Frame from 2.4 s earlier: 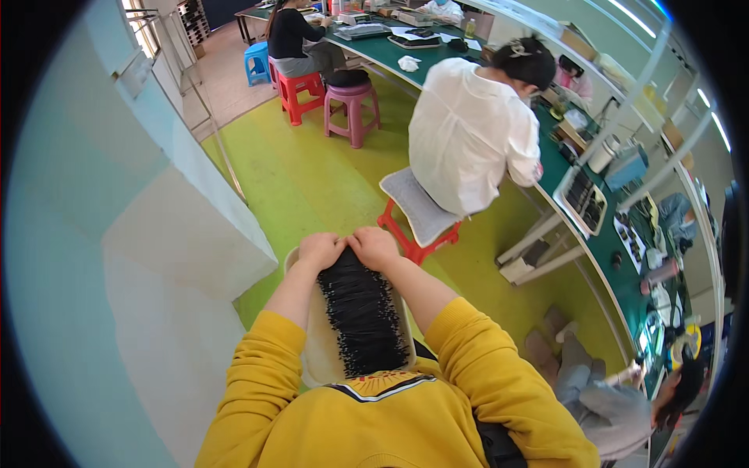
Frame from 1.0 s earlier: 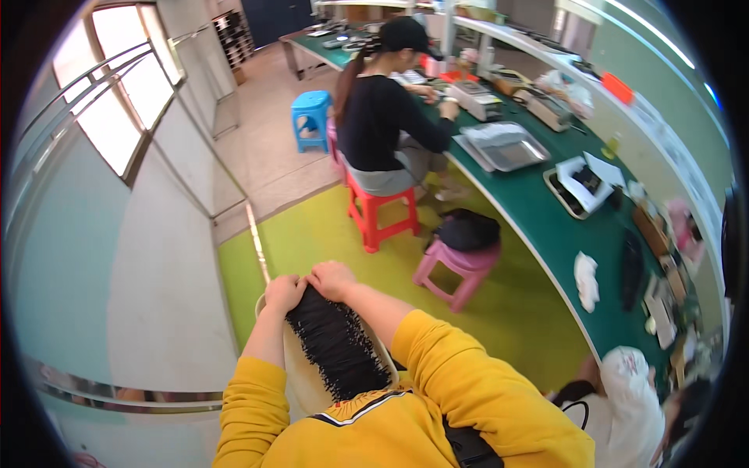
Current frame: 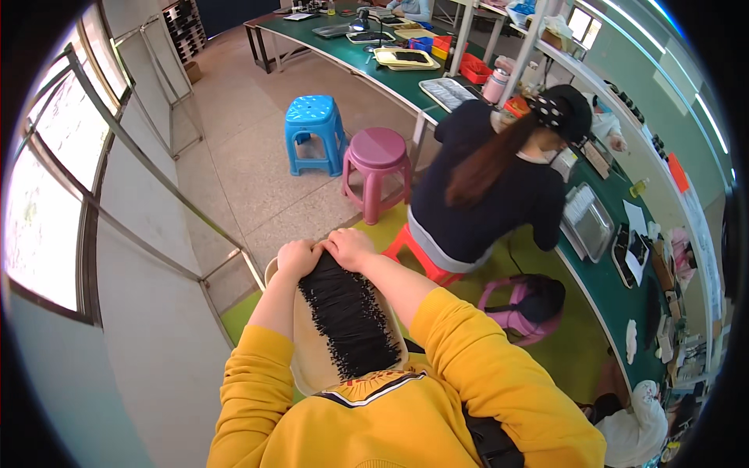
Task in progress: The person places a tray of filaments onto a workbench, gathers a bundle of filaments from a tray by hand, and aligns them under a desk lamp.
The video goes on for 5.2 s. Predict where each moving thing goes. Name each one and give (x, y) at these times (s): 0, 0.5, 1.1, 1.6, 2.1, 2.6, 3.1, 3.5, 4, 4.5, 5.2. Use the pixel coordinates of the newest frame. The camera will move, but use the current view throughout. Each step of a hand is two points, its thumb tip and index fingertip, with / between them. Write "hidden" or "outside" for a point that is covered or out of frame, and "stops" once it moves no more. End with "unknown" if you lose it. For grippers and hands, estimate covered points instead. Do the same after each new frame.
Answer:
cream tray with a long row of black filaments: (335, 321) (276, 213) (278, 127) (288, 90) (304, 75) (329, 67) (342, 59) (347, 52) (330, 52) (330, 44) (331, 33)
left hand: (321, 245)/(314, 252) (268, 160)/(263, 171) (297, 94)/(291, 103) (302, 68)/(296, 76) (326, 58)/(321, 65) (327, 54)/(326, 53) (321, 66)/(318, 59) (326, 49)/(326, 43) (320, 46)/(319, 44) (315, 40)/(315, 39) (331, 30)/(331, 26)
right hand: (325, 243)/(333, 244) (270, 158)/(277, 161) (303, 86)/(307, 90) (320, 97)/(308, 106) (326, 81)/(320, 90) (342, 75)/(335, 82) (357, 69)/(352, 75) (363, 57)/(359, 65) (348, 53)/(343, 61) (345, 45)/(342, 53) (314, 35)/(313, 27)

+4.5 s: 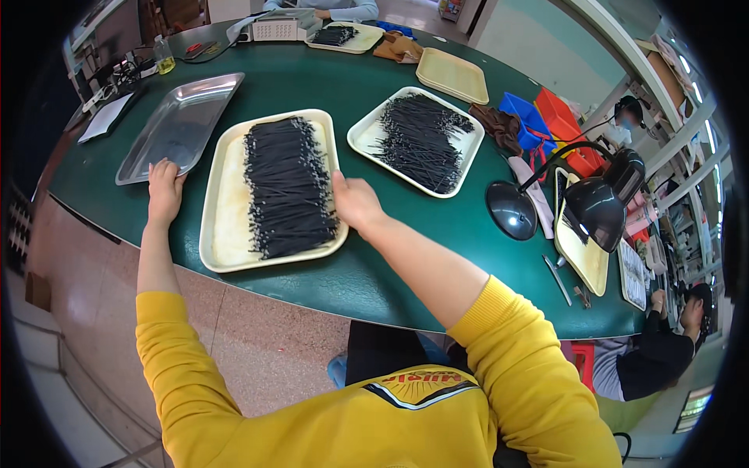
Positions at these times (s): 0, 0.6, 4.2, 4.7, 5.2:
cream tray with a long row of black filaments: (274, 190) (292, 172) stops
left hand: (181, 173)/(176, 170) (228, 123)/(214, 106) unknown
right hand: (336, 171)/(335, 197) (303, 302)/(264, 278) (534, 412)/(530, 411) unknown

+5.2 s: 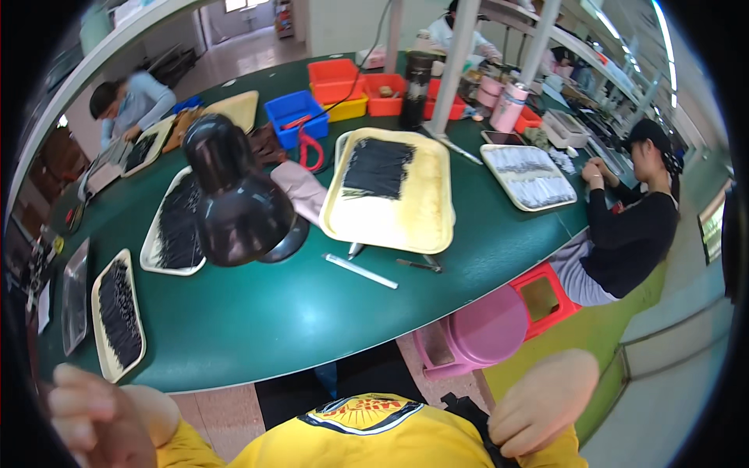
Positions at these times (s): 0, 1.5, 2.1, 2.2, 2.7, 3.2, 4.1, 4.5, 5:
black shoulder bag: hidden (560, 432) (521, 351) (522, 352) (526, 315) (513, 319) (515, 326) stops
right hand: (524, 448)/(506, 447) (628, 343)/(629, 337) (598, 277)/(593, 279) (598, 268)/(591, 267) (595, 296)/(580, 294) (548, 338)/(539, 334) (477, 390)/(482, 375) (479, 445)/(489, 440) (482, 412)/(483, 406)

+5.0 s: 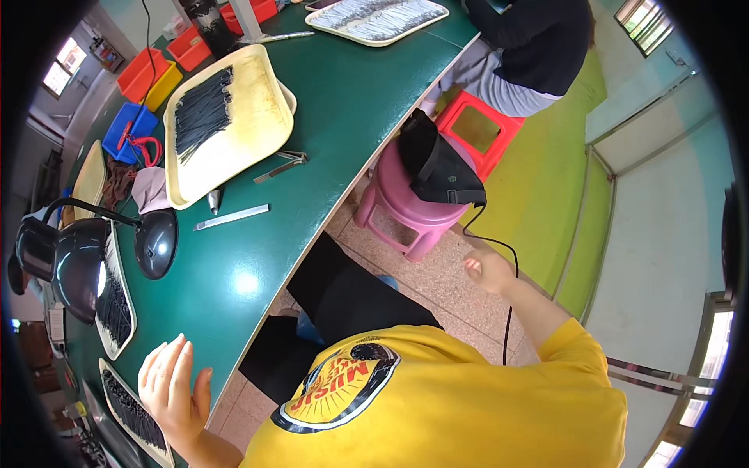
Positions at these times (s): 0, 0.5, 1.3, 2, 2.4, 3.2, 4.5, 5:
black shoulder bag: (440, 164) (435, 166) (395, 175) stops
left hand: (205, 369)/(185, 347) (205, 384)/(188, 367) (204, 368)/(187, 356) (217, 339)/(169, 304) (248, 329)/(190, 281) (232, 235)/(272, 204) (126, 301)/(124, 307) (132, 327)/(123, 327)
right hand: (469, 270)/(467, 264) (453, 191)/(474, 177) (455, 130)/(452, 135) (246, 220)/(236, 211) (245, 213)/(234, 205) (214, 246)/(204, 231) (190, 291)/(179, 286) (197, 295)/(170, 283)

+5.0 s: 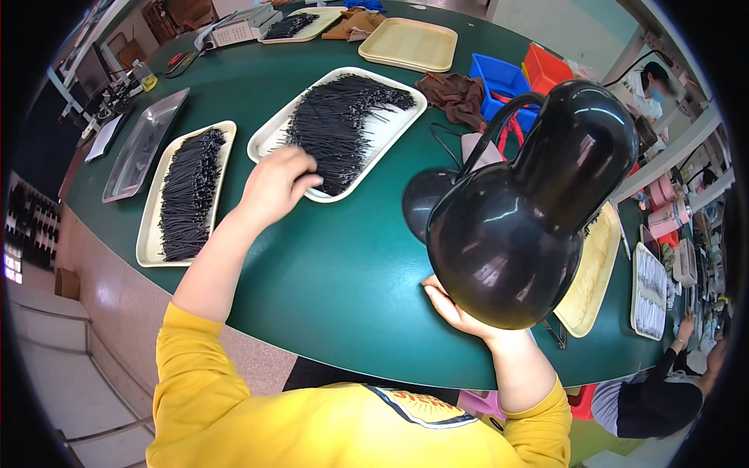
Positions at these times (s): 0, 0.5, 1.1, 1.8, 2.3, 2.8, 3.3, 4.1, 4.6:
white tray with a loose pile of black filaments: (338, 129) (336, 136) (343, 156) stops
small grey pointed tool: (526, 294) (526, 294) (523, 288) (467, 308) hidden hidden hidden (553, 459) (660, 376)
flat silver blade: (510, 307) (510, 307) (495, 312) (476, 317) (484, 320) (490, 322) (497, 323) stops
left hand: (316, 185)/(309, 171) (316, 215)/(302, 205) (347, 238)/(326, 232) (440, 320)/(450, 288) (425, 272)/(430, 241) (435, 293)/(446, 249) (457, 302)/(447, 271) (505, 323)/(549, 355) (521, 433)/(531, 406)
right hand: (419, 292)/(421, 256) (422, 282)/(424, 275) (514, 306)/(516, 295) (471, 300)/(464, 289) (456, 288)/(455, 257) (433, 285)/(438, 256) (476, 244)/(475, 222) (581, 447)/(568, 406) (662, 369)/(670, 330)

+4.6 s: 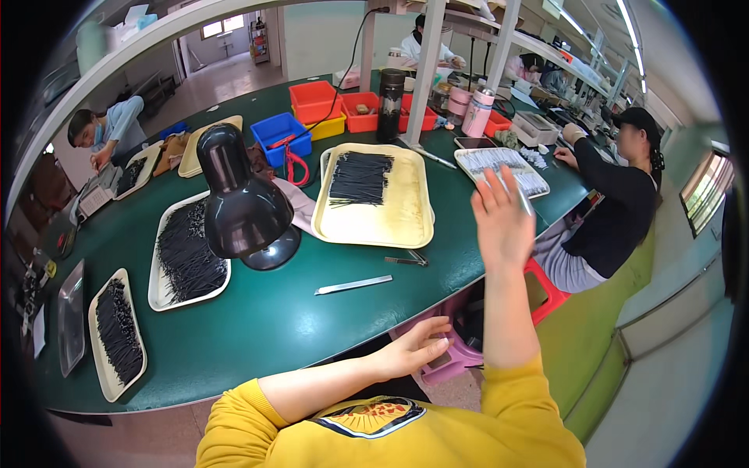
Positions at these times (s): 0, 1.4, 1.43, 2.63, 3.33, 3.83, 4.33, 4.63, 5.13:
small grey pointed tool: (523, 199) hidden hidden (292, 317) (302, 311) (304, 312) (306, 313) (309, 315) (298, 306)
left hand: (444, 340)/(448, 320) (463, 351)/(460, 326) (463, 359)/(463, 338) (200, 270)/(192, 250) (179, 247)/(180, 246) (190, 257)/(189, 243) (202, 276)/(199, 245) (206, 276)/(203, 253) (196, 268)/(195, 248)
right hand: (522, 195)/(501, 169) (358, 156)/(353, 140) (358, 160)/(353, 144) (301, 312)/(266, 303) (308, 306)/(282, 306) (313, 306)/(286, 307) (312, 300)/(289, 301) (317, 306)/(292, 308) (305, 302)/(281, 305)

